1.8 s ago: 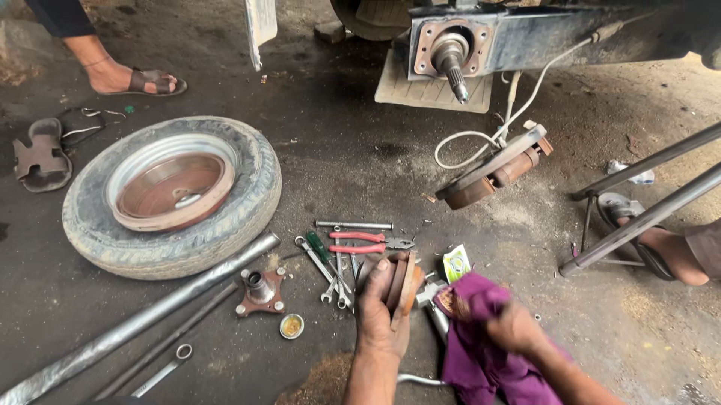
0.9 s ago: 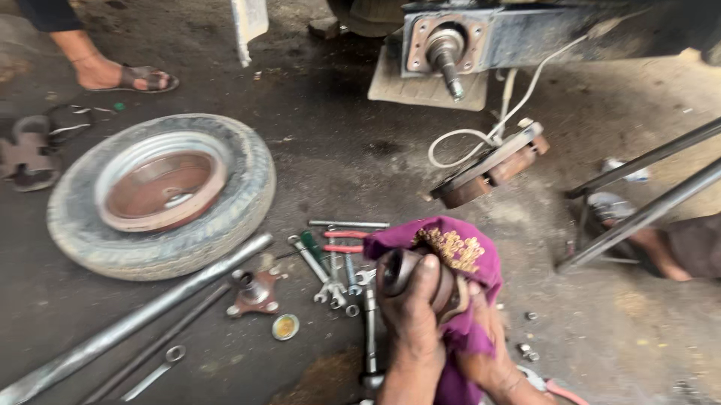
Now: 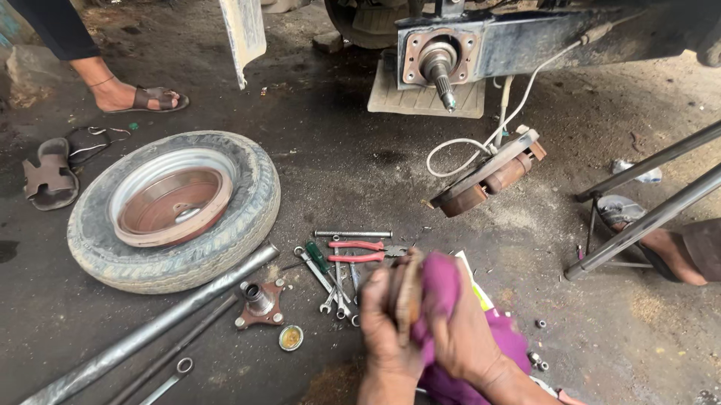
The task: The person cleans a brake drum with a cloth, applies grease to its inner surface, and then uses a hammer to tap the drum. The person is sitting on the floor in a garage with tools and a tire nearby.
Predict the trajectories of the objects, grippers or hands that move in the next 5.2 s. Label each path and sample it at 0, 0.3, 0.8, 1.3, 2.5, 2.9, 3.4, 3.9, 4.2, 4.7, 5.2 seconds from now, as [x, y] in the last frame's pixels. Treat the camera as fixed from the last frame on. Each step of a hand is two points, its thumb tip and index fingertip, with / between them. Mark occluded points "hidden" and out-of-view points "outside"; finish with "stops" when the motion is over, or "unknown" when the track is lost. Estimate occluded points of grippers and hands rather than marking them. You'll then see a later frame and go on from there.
rusty flanged metal hub (drum): [406, 295] [406, 286] [383, 287] [404, 292] [395, 288] [400, 297] [394, 311] [392, 328] [405, 312] [406, 317] [386, 313]
purple cloth: [462, 326] [452, 335] [421, 347] [441, 314] [431, 301] [441, 342] [422, 308] [426, 287] [429, 309] [427, 309] [421, 302]
left hand: [379, 277]/[407, 263] [409, 273]/[401, 254] [360, 255]/[370, 254] [392, 264]/[400, 277] [370, 268]/[399, 268] [403, 284]/[402, 269] [368, 275]/[395, 264] [358, 289]/[392, 262] [378, 273]/[397, 272] [386, 288]/[407, 277] [369, 280]/[392, 273]
right hand: [423, 299]/[432, 262] [451, 270]/[438, 283] [431, 337]/[431, 314] [436, 293]/[445, 252] [439, 300]/[451, 255] [452, 282]/[444, 281] [417, 307]/[426, 279] [421, 304]/[428, 286] [433, 285]/[438, 277] [436, 297]/[435, 286] [432, 294]/[432, 277]

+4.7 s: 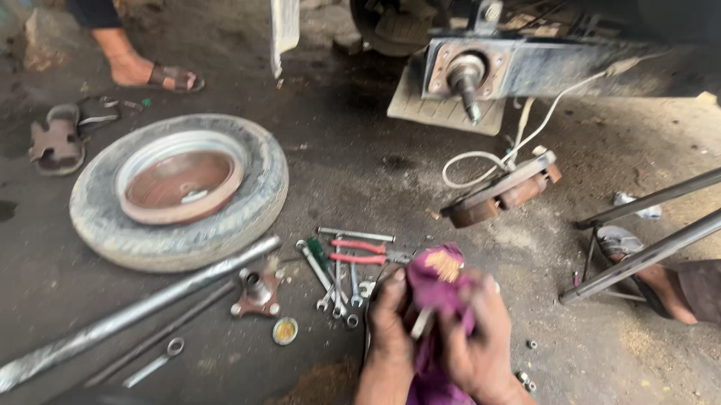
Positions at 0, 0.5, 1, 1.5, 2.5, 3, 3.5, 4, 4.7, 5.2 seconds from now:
rusty flanged metal hub (drum): [415, 315] [396, 309] [404, 295] [408, 292] [407, 284] [405, 284] [414, 266] [370, 265] [397, 294] [412, 307]
purple cloth: [437, 309] [429, 302] [432, 369] [432, 326] [427, 330] [443, 323] [453, 344] [497, 338] stops
flat metal file: hidden hidden hidden hidden hidden hidden hidden hidden [439, 286] [421, 287]
left hand: [396, 285]/[417, 276] [382, 274]/[404, 271] [403, 277]/[412, 267] [405, 259]/[419, 275] [391, 258]/[404, 258] [419, 265]/[412, 257] [425, 273]/[405, 247] [340, 249]/[365, 241] [378, 271]/[369, 278] [395, 277]/[382, 289]
right hand: [449, 298]/[448, 287] [444, 295]/[445, 278] [449, 294]/[416, 301] [438, 297]/[442, 280] [393, 374]/[400, 367] [454, 276]/[447, 260] [457, 287]/[454, 299] [431, 380]/[438, 363] [470, 323]/[458, 280] [450, 321]/[438, 275]

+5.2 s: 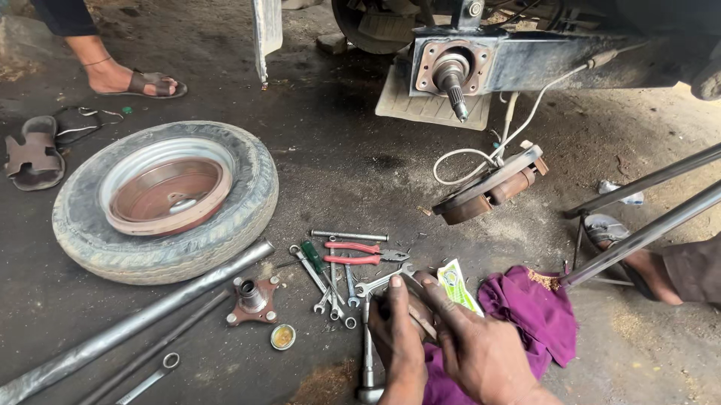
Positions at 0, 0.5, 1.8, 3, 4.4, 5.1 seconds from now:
rusty flanged metal hub (drum): [412, 311] [364, 281] [468, 333] [444, 307] [391, 280] [396, 296]
purple cloth: [523, 321] [523, 321] [518, 340] [515, 364] [545, 335] [545, 335]
flat metal file: [421, 290] hidden hidden hidden hidden [445, 336]
left hand: [394, 281]/[380, 294] [321, 270]/[350, 269] [490, 360]/[490, 320] [441, 296]/[441, 251] [368, 266]/[373, 248] [361, 278]/[369, 280]
right hand: [451, 322]/[437, 277] [439, 366]/[440, 323] [479, 378]/[475, 357] [492, 323]/[488, 291] [440, 389]/[432, 380] [454, 341]/[443, 348]

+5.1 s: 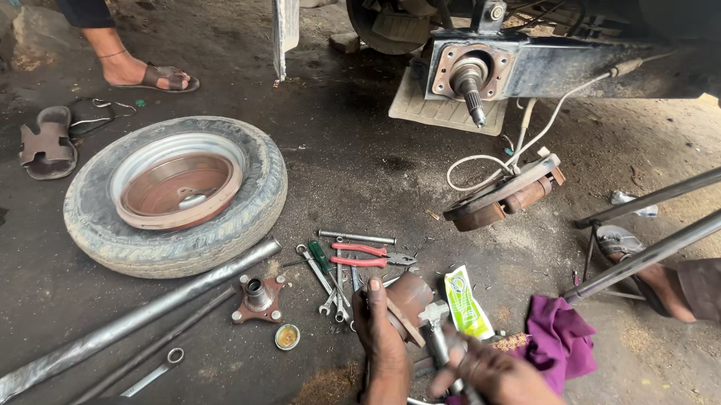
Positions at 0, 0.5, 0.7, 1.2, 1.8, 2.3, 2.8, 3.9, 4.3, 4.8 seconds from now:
rusty flanged metal hub (drum): [406, 304] [407, 310] [412, 315] [410, 314] [416, 308] [420, 319] [411, 308] [403, 312] [421, 299] [424, 302]
flat metal file: [453, 347] [420, 301] [428, 296] [419, 301] [432, 275] [440, 282] [441, 283] [429, 306] [451, 272] [456, 274]
left hand: [371, 284]/[378, 286] [373, 287]/[374, 290] [384, 288]/[371, 294] [401, 294]/[382, 291] [403, 292]/[386, 286] [406, 293]/[406, 304] [388, 277]/[396, 310] [375, 267]/[402, 293] [380, 271]/[408, 284] [384, 266]/[404, 295]
right hand: [462, 353]/[451, 359] [449, 322]/[448, 287] [439, 322]/[436, 286] [447, 329]/[442, 290] [447, 324]/[445, 281] [449, 331]/[452, 296] [448, 324]/[457, 281] [454, 325]/[449, 286] [448, 338]/[455, 289] [447, 340]/[455, 295]

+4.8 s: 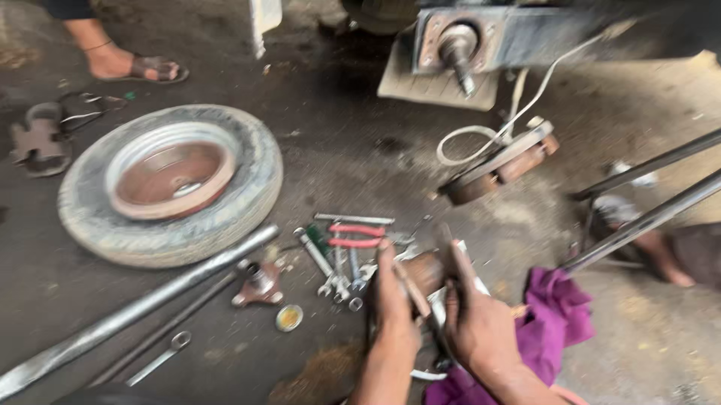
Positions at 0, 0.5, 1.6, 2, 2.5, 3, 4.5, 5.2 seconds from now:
flat metal file: [447, 250] [455, 245] [442, 246] [434, 284] [453, 252] [436, 269] [438, 247] [436, 250]
left hand: [375, 247]/[397, 274] [396, 250]/[409, 282] [433, 281]/[410, 266] [424, 286]/[394, 246] [423, 278]/[381, 224] [413, 275]/[397, 232] [413, 282]/[398, 240] [428, 294]/[389, 229]
right hand: [443, 315]/[448, 270] [457, 305]/[459, 269] [453, 298]/[455, 258] [450, 301]/[448, 256] [455, 301]/[466, 249] [445, 288]/[445, 228] [449, 297]/[448, 263] [451, 299]/[447, 261]

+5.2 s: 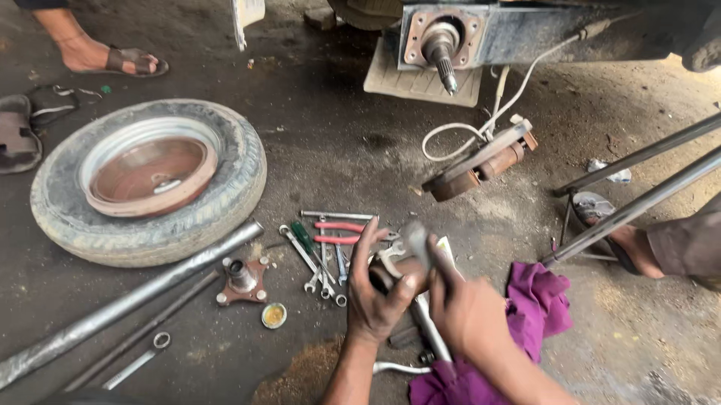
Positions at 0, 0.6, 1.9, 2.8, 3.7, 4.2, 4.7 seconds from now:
rusty flanged metal hub (drum): [399, 277] [392, 279] [395, 279] [374, 288] [389, 278] [385, 285] [389, 291]
flat metal file: [419, 245] [412, 259] [419, 261] [402, 278] [411, 252] [395, 270] [399, 278]
left hand: [409, 289]/[372, 224] [396, 281]/[369, 229] [374, 251]/[378, 269] [348, 241]/[387, 250] [364, 243]/[395, 255] [370, 256]/[392, 269] [372, 255]/[399, 262]
right hand: [433, 295]/[429, 257] [424, 293]/[432, 244] [423, 305]/[428, 250] [416, 309]/[416, 250] [427, 295]/[429, 247] [418, 304]/[420, 250] [420, 307]/[419, 254]

